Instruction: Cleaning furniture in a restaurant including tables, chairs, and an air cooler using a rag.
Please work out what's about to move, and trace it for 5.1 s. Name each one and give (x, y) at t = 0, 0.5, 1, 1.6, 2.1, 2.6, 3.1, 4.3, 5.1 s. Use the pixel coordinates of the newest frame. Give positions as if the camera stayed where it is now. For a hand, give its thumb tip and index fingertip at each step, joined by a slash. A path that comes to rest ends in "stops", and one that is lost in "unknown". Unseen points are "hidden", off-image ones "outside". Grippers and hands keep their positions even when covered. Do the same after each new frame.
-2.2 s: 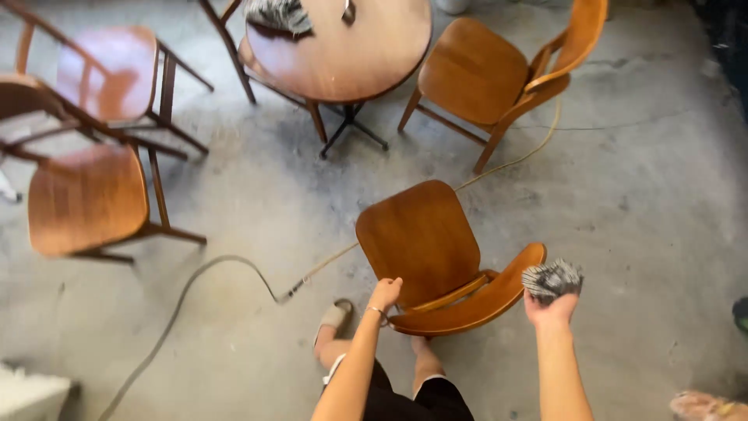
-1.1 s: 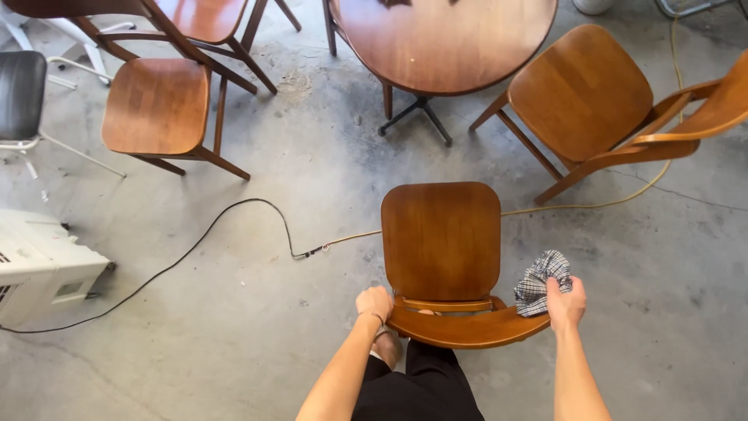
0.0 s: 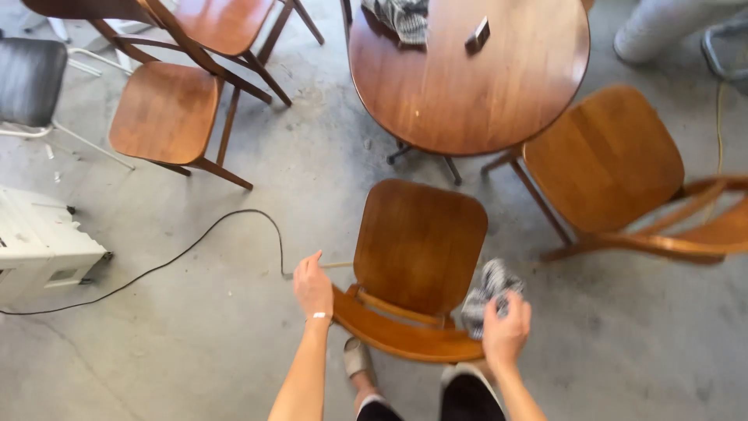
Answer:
checkered rag: (491, 295) (460, 230) (355, 241) (351, 238) (457, 200) (550, 149) (537, 145) (580, 190) (588, 159)
left hand: (316, 269)/(317, 254) (328, 266)/(321, 262) (312, 257)/(311, 255) (309, 254)/(307, 252) (319, 246)/(316, 242) (508, 195)/(498, 188) (548, 178)/(531, 159) (551, 182)/(528, 157) (563, 167)/(551, 164)
right hand: (491, 304)/(506, 295) (470, 234)/(468, 221) (355, 249)/(346, 247) (350, 246)/(344, 244) (459, 218)/(450, 208) (561, 161)/(552, 154) (561, 153)/(549, 146) (592, 196)/(585, 193) (597, 161)/(599, 155)

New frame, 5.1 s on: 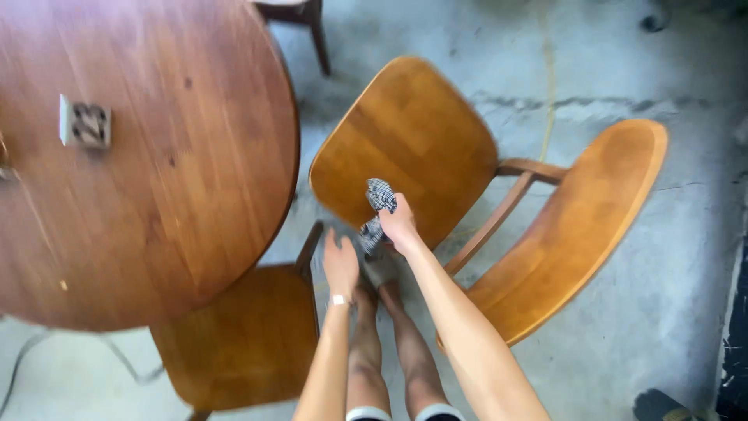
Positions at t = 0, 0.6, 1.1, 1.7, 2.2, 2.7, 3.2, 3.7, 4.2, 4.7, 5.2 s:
checkered rag: (378, 213) (539, 292) (551, 265) (273, 284) (140, 208) (81, 45) outside (48, 344) outside outside (139, 31)
checkered rag: hidden outside outside outside outside outside outside outside outside outside (47, 172)
small table number sign (23): (85, 123) (85, 123) (85, 123) (85, 123) (85, 123) (14, 142) outside outside (22, 349) (76, 289) (131, 205)
left hand: (349, 241)/(339, 231) (523, 361)/(520, 318) (472, 381)/(473, 337) outside/(199, 391) (17, 185)/outside outside outside outside outside outside/(9, 292) (60, 206)/(81, 201)
right hand: (386, 216)/(389, 201) (554, 318)/(555, 306) (560, 284)/(562, 268) (300, 325)/(286, 295) (191, 212)/(140, 212) (112, 88)/(82, 75) outside (92, 327)/(60, 343) outside outside (178, 79)/(143, 47)

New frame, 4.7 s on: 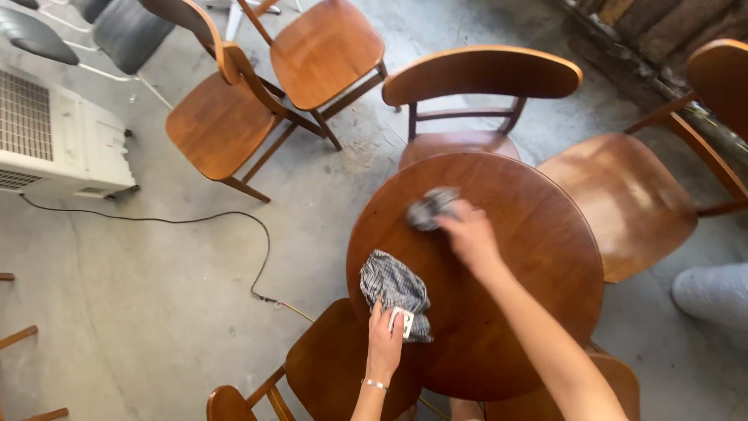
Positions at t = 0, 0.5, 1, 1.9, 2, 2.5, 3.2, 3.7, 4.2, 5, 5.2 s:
checkered rag: (432, 208) (574, 301) outside outside outside hidden hidden hidden hidden outside outside
checkered rag: (395, 289) (465, 290) outside hidden hidden hidden hidden hidden hidden hidden hidden
small table number sign (23): (402, 322) (462, 319) outside hidden hidden hidden hidden hidden hidden outside outside
left hand: (400, 316)/(398, 310) (467, 322)/(464, 314) outside unknown
right hand: (454, 230)/(439, 223) (565, 328)/(569, 308) outside outside unknown

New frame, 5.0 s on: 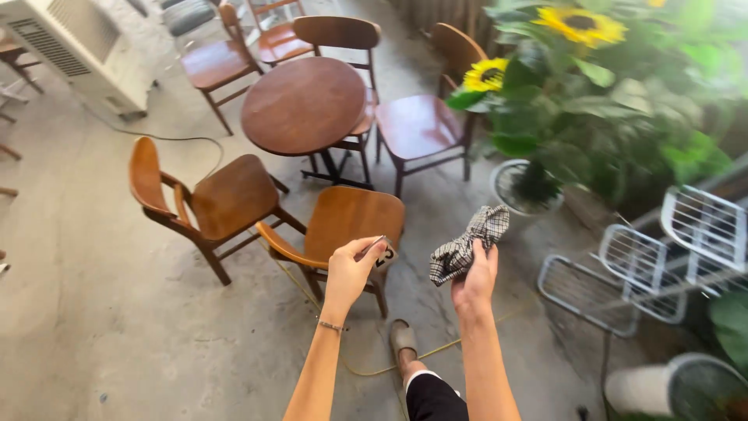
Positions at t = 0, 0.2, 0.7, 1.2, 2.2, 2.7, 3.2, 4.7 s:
wooden chair: (351, 228) (351, 228) (351, 228) (351, 228) (330, 224) (285, 210) (285, 210) hidden
checkered rag: (470, 243) (416, 200) (354, 161) (309, 158) (326, 141) (308, 149) (274, 137) (118, 90)
small table number sign (23): (381, 251) (332, 207) (284, 145) (287, 122) (284, 125) (284, 125) (284, 125) hidden
left hand: (385, 245)/(381, 239) (328, 198)/(326, 196) (279, 133)/(278, 135) (284, 115)/(282, 114) (304, 259)/(304, 259) (283, 224)/(286, 225) (206, 156)/(212, 155) outside
right hand: (478, 240)/(479, 232) (424, 198)/(427, 191) (356, 159)/(362, 156) (312, 155)/(321, 155) (329, 137)/(333, 135) (310, 143)/(316, 139) (276, 133)/(283, 129) (122, 85)/(118, 80)

